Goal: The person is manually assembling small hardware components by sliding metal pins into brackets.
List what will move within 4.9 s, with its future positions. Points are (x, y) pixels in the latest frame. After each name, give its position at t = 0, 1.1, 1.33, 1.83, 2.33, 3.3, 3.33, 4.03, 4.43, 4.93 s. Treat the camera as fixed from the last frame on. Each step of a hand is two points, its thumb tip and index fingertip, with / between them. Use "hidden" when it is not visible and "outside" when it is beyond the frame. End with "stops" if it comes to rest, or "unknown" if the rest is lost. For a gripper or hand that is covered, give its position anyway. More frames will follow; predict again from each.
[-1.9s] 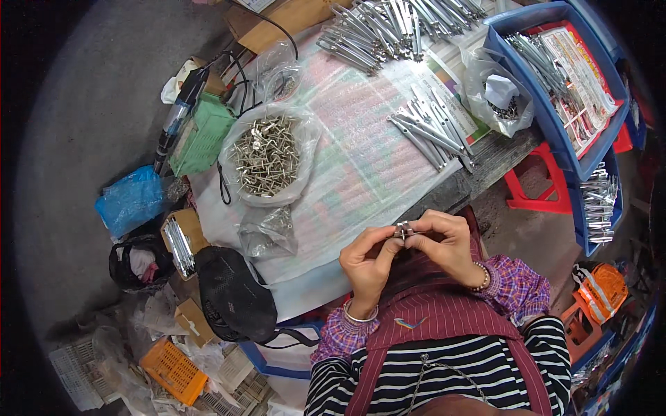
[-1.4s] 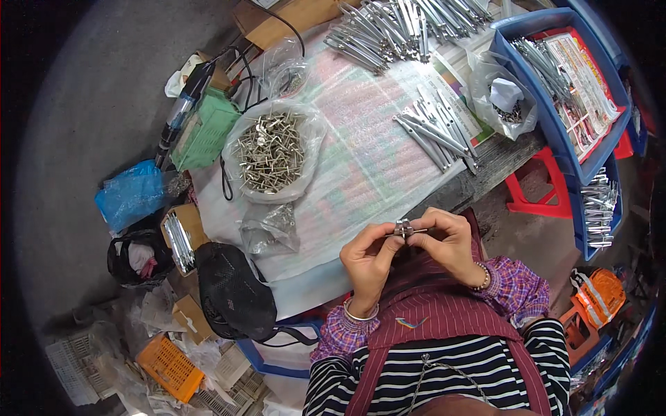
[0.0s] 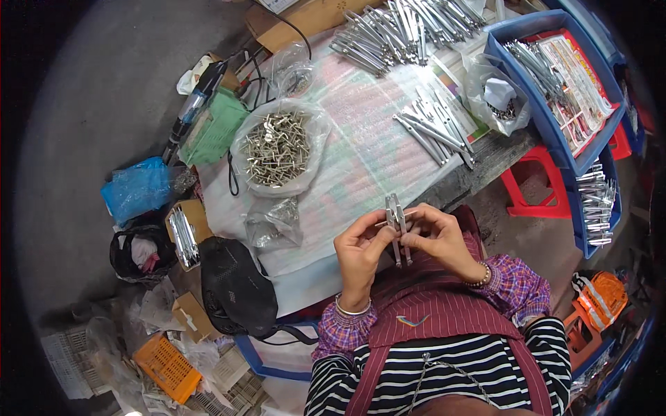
silver metal compass leg: (393, 229) (391, 233) (395, 239) (410, 276) (385, 227) (400, 247) (398, 243) (396, 253) (396, 230) (392, 235)
silver metal compass leg: (403, 229) (401, 233) (404, 240) (422, 262) (402, 254) (417, 226) (414, 229) (406, 253) (406, 246) (402, 240)
threaded pin with thumbwheel: (398, 224) (396, 232) (400, 242) (416, 265) (391, 230) (405, 253) (402, 248) (401, 249) (399, 233) (398, 239)
left hand: (390, 230)/(387, 212) (391, 237)/(387, 222) (394, 249)/(391, 234) (408, 268)/(414, 254) (384, 235)/(381, 222) (395, 253)/(397, 242) (393, 249)/(395, 238) (395, 247)/(396, 235) (392, 235)/(390, 224) (390, 241)/(390, 228)
right hand: (403, 241)/(400, 221) (402, 254)/(405, 220) (406, 260)/(410, 235) (429, 243)/(425, 237) (405, 266)/(407, 214) (417, 211)/(424, 173) (414, 210)/(425, 164) (422, 232)/(415, 222) (403, 246)/(413, 180) (409, 247)/(407, 225)

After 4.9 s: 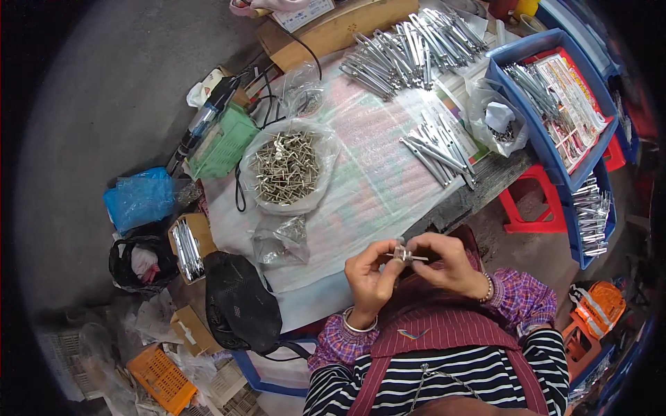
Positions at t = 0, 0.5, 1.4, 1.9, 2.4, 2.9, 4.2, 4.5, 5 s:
silver metal compass leg: (399, 252) (395, 239) (397, 249) (401, 250) (391, 243) (391, 242) (393, 242) (399, 265) (403, 255)
silver metal compass leg: (408, 257) (407, 265) (405, 252) (418, 264) (401, 247) (401, 244) (405, 248) (407, 262) (418, 261)
threaded pin with thumbwheel: (404, 256) (398, 241) (401, 252) (404, 255) (395, 244) (396, 243) (398, 242) (403, 262) (406, 257)
left hand: (397, 257)/(397, 246) (390, 244)/(389, 233) (397, 255)/(393, 244) (397, 255)/(394, 244) (392, 247)/(389, 233) (400, 245)/(395, 234) (401, 246)/(396, 239) (396, 259)/(395, 246) (401, 261)/(401, 250)
right hand: (414, 264)/(412, 242) (405, 271)/(415, 208) (411, 262)/(409, 249) (410, 263)/(422, 199) (404, 262)/(403, 238) (403, 260)/(405, 252) (406, 263)/(405, 254) (416, 268)/(413, 256) (413, 261)/(422, 204)

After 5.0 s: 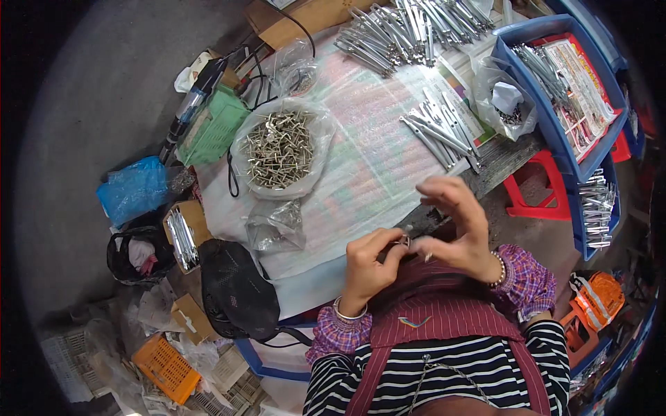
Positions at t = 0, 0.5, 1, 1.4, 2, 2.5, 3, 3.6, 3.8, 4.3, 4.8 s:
silver metal compass leg: (404, 240) (396, 234) (404, 253) (411, 251) (393, 227) (404, 241) (403, 241) (408, 268) (407, 246) (388, 231) (393, 231)
silver metal compass leg: (419, 250) (405, 238) (412, 251) (428, 245) (404, 235) (411, 245) (412, 244) (422, 262) (426, 249) (399, 237) (403, 237)
threaded pin with thumbwheel: (407, 243) (401, 237) (408, 252) (415, 254) (398, 229) (408, 244) (407, 243) (413, 269) (409, 250) (393, 233) (399, 233)
left hand: (402, 247)/(402, 235) (396, 239)/(390, 228) (406, 255)/(401, 243) (406, 257)/(407, 246) (392, 233)/(388, 223) (402, 246)/(397, 234) (405, 245)/(400, 234) (406, 270)/(409, 258) (402, 253)/(404, 241) (389, 235)/(383, 224) (398, 236)/(390, 223)
right hand: (415, 249)/(425, 188) (408, 260)/(406, 231) (415, 257)/(415, 245) (423, 235)/(443, 181) (409, 259)/(412, 215) (411, 269)/(409, 249) (412, 258)/(407, 242) (433, 233)/(434, 214) (423, 245)/(438, 190) (408, 262)/(403, 226) (403, 260)/(400, 250)

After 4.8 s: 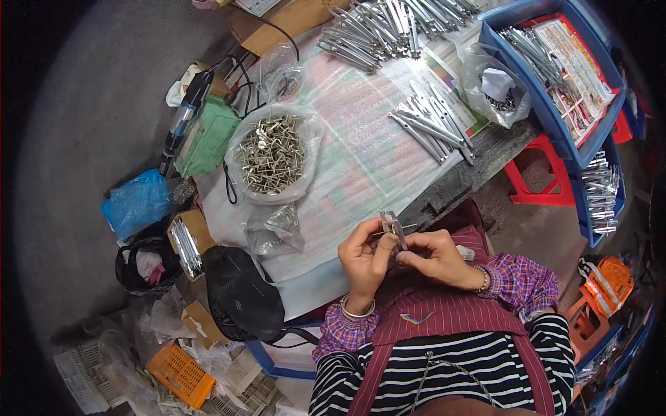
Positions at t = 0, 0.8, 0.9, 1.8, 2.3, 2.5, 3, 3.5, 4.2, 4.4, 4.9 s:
silver metal compass leg: (388, 229) (390, 230) (389, 229) (395, 227) (393, 227) (393, 230) (396, 225) (397, 224) (406, 241) (399, 232) (391, 229)
silver metal compass leg: (400, 234) (402, 238) (402, 238) (406, 231) (404, 233) (403, 234) (407, 231) (409, 229) (418, 259) (413, 269) (402, 233)
threaded pin with thumbwheel: (394, 230) (396, 232) (395, 231) (400, 225) (398, 227) (397, 227) (401, 225) (402, 223) (410, 245) (404, 239) (397, 230)
left hand: (393, 233)/(385, 220) (394, 227)/(388, 230) (393, 228)/(387, 232) (398, 223)/(393, 230) (398, 223)/(394, 227) (397, 227)/(390, 230) (402, 221)/(396, 227) (399, 224)/(396, 219) (403, 250)/(402, 240) (397, 240)/(395, 231) (391, 234)/(386, 224)
right hand: (401, 257)/(397, 247) (405, 259)/(401, 252) (405, 259)/(401, 252) (408, 255)/(404, 249) (407, 256)/(403, 250) (407, 255)/(403, 249) (410, 254)/(405, 247) (411, 252)/(406, 248) (418, 253)/(426, 184) (411, 267)/(405, 214) (408, 252)/(403, 235)

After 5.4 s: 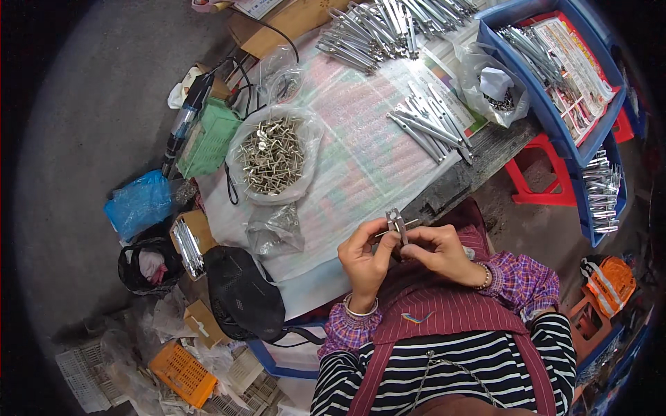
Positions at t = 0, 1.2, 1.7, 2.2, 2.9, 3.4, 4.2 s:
left hand: (393, 232)/(387, 221) (396, 228)/(387, 218) (396, 224)/(390, 230) (395, 227)/(390, 231) (393, 228)/(386, 235) (397, 225)/(389, 233) (395, 241)/(389, 226)

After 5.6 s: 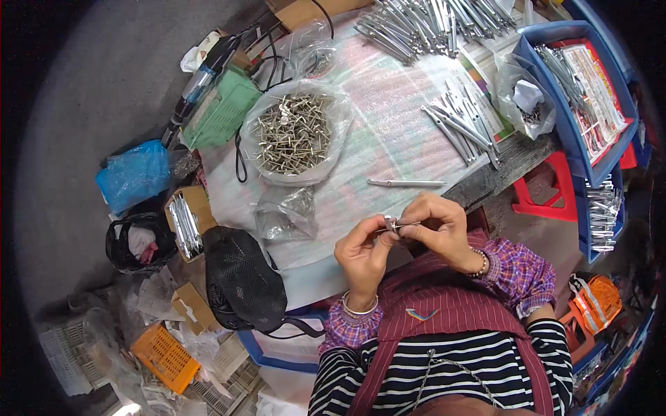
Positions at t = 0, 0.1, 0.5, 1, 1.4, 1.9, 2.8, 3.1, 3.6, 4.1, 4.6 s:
silver metal compass leg: (389, 225) (379, 229) (381, 233) (379, 231) (393, 235) (393, 243) (399, 244) (393, 231) (395, 240) (395, 230) (355, 236)
threaded pin with thumbwheel: (398, 226) (419, 217) (433, 221) (428, 216) (420, 237) (408, 244) (413, 243) (411, 234) (413, 239) (408, 231) (371, 243)
left hand: (394, 231)/(386, 218) (378, 228)/(372, 219) (379, 229)/(373, 220) (377, 228)/(372, 218) (391, 233)/(388, 223) (397, 244)/(395, 232) (397, 239)/(395, 231) (402, 236)/(395, 225) (399, 239)/(396, 231) (399, 238)/(393, 224) (358, 239)/(354, 228)
right hand: (405, 230)/(407, 225) (422, 218)/(428, 218) (438, 213)/(438, 216) (430, 221)/(426, 215) (423, 252)/(418, 234) (419, 260)/(414, 244) (434, 260)/(421, 241) (423, 246)/(419, 236) (425, 252)/(424, 244) (422, 246)/(413, 231) (402, 196)/(393, 179)

